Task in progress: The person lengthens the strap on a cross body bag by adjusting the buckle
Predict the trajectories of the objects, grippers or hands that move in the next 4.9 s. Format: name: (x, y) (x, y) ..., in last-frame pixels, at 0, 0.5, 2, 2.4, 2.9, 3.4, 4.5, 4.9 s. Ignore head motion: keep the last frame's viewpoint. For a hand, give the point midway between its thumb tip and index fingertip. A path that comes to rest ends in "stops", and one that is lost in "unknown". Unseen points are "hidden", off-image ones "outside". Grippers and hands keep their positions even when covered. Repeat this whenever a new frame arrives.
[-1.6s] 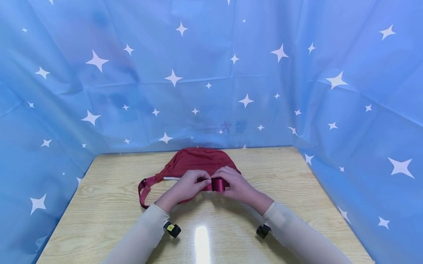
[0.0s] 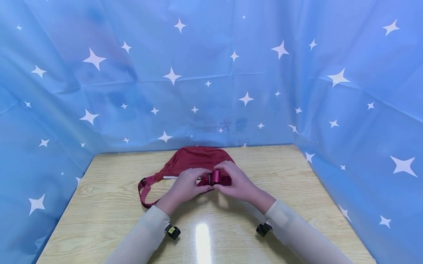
left hand: (218, 181) (218, 181) (216, 181) (215, 182) (215, 183) (215, 183) (210, 183) (210, 183)
right hand: (219, 178) (216, 179) (214, 181) (220, 176) (220, 181) (217, 183) (227, 171) (234, 180)

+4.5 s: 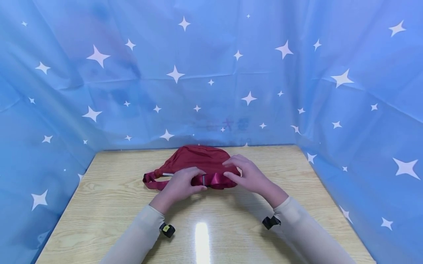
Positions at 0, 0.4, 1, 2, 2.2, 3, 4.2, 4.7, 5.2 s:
left hand: (211, 182) (211, 182) (210, 183) (206, 182) (206, 182) (202, 180) stops
right hand: (229, 170) (236, 179) (238, 183) (228, 182) (227, 183) (244, 181) (216, 181) (222, 181) (233, 181)

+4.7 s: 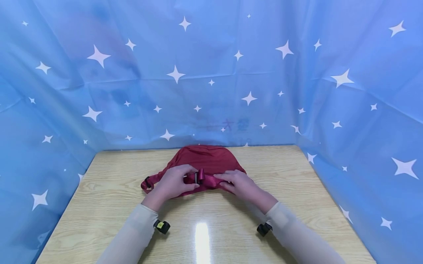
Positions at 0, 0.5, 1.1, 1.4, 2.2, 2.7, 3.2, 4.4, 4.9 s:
right hand: (222, 181) (233, 181) (224, 181) (217, 184) (223, 183) (233, 181) (217, 180) stops

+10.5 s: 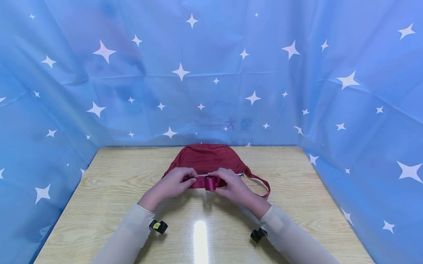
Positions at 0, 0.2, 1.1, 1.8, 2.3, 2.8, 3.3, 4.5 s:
left hand: (202, 181) (203, 181) (211, 183) (211, 183) (211, 183) (206, 183) (206, 184) (202, 184)
right hand: (215, 183) (214, 183) (214, 182) (214, 181) (213, 182) (220, 178) (211, 181) (220, 176)

